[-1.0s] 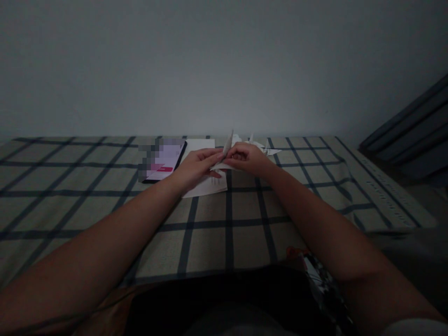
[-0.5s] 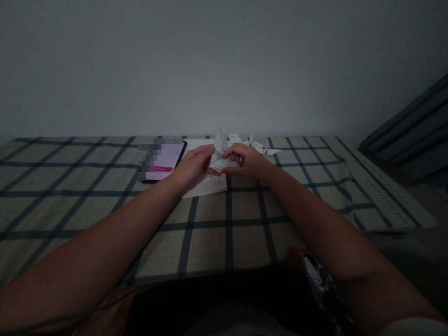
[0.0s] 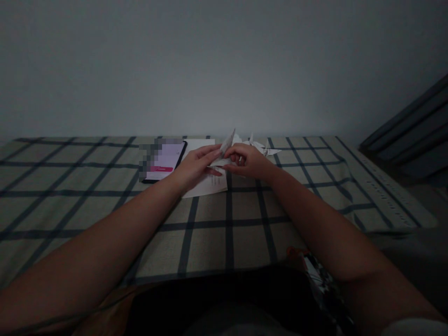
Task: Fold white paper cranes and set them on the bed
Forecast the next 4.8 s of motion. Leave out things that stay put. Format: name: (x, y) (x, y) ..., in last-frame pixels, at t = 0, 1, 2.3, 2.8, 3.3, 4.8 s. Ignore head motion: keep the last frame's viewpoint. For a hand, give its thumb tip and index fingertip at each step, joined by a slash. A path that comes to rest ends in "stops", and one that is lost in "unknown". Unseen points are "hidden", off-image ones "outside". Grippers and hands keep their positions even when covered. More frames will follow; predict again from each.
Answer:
white paper with printed markings: (224, 151) (220, 152) (220, 149) (216, 142) (221, 141) (224, 170)
left hand: (223, 152)/(228, 148) (219, 148)/(223, 147) (219, 153)/(218, 144) (212, 151)/(212, 142) (198, 129)/(218, 141) (225, 159)/(221, 161)
right hand: (222, 170)/(224, 160) (227, 160)/(225, 163) (235, 136)/(243, 146) (236, 148)/(229, 136) (233, 144)/(238, 153) (227, 153)/(234, 162)

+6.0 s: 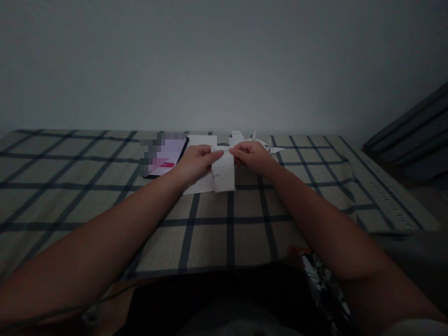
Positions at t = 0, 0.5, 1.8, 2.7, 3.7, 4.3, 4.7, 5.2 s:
white paper with printed markings: (223, 169) (225, 168) (227, 151) (227, 145) (228, 143) (223, 151) (225, 158) (223, 165)
right hand: (229, 151)/(235, 161) (231, 150)/(237, 161) (230, 147)/(234, 154) (231, 147)/(235, 151) (231, 148)/(235, 153) (227, 154)/(233, 159) (229, 148)/(233, 153) (228, 153)/(233, 156)

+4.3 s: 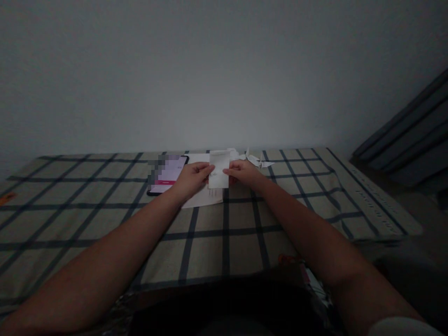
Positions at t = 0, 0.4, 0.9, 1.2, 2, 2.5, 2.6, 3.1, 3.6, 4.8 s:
white paper with printed markings: (219, 169) (220, 176) (219, 181) (218, 181) (220, 179) (221, 179) (222, 179) (222, 183) (218, 177) (221, 178)
left hand: (219, 168)/(214, 174) (219, 170)/(215, 175) (220, 172)/(215, 176) (221, 172)/(217, 175) (219, 170)/(218, 173) (220, 172)/(219, 173) (220, 173)/(218, 173) (221, 176)/(221, 177) (214, 170)/(213, 171) (214, 171)/(214, 171)
right hand: (223, 171)/(228, 176) (225, 166)/(228, 171) (223, 170)/(228, 173) (223, 168)/(228, 172) (231, 169)/(237, 172) (227, 170)/(225, 171) (228, 171)/(227, 172) (225, 177)/(223, 177) (234, 170)/(232, 170) (227, 170)/(227, 173)

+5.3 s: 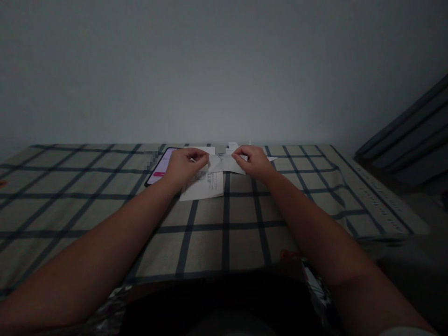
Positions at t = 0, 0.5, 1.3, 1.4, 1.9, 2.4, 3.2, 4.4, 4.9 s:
left hand: (207, 157)/(208, 157) (212, 154)/(211, 152) (216, 158)/(214, 161) (216, 158)/(215, 160) (209, 154)/(208, 148) (213, 159)/(211, 154) (222, 166)/(217, 167) (218, 160)/(210, 164) (219, 163)/(212, 167)
right hand: (234, 156)/(233, 160) (232, 155)/(232, 159) (230, 157)/(226, 153) (230, 156)/(226, 153) (237, 162)/(225, 161) (225, 164)/(223, 167) (226, 163)/(227, 158) (223, 162)/(225, 167) (223, 166)/(227, 172)

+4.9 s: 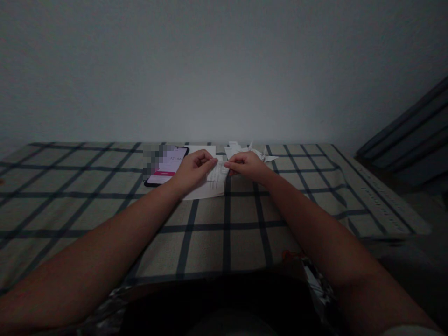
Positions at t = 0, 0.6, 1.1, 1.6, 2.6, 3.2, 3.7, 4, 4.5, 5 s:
right hand: (223, 165)/(228, 171) (225, 162)/(231, 168) (224, 163)/(229, 168) (224, 164)/(225, 167) (227, 163)/(229, 167) (225, 168)/(225, 168) (228, 163)/(228, 163) (231, 160)/(232, 161) (225, 161)/(228, 167) (225, 164)/(230, 170)

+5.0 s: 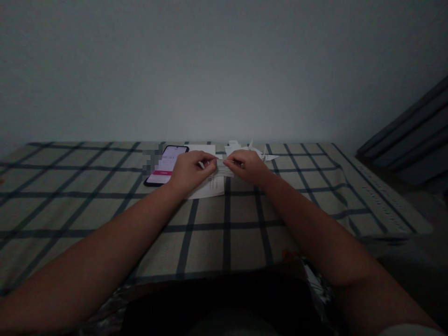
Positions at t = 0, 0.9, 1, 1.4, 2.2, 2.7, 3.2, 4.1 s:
white paper with printed markings: (223, 168) (224, 166) (223, 164) (216, 159) (219, 158) (220, 155) (224, 161) (223, 155)
left hand: (214, 163)/(217, 162) (220, 160)/(219, 166) (218, 159)/(217, 166) (210, 154)/(207, 162) (214, 150)/(214, 151) (216, 149)/(214, 152) (221, 164)/(218, 161) (220, 158)/(215, 152)
right hand: (225, 164)/(230, 169) (227, 159)/(231, 165) (229, 157)/(232, 165) (224, 171)/(220, 150) (226, 158)/(229, 158) (229, 154)/(231, 156) (233, 144)/(236, 150) (226, 156)/(231, 162)

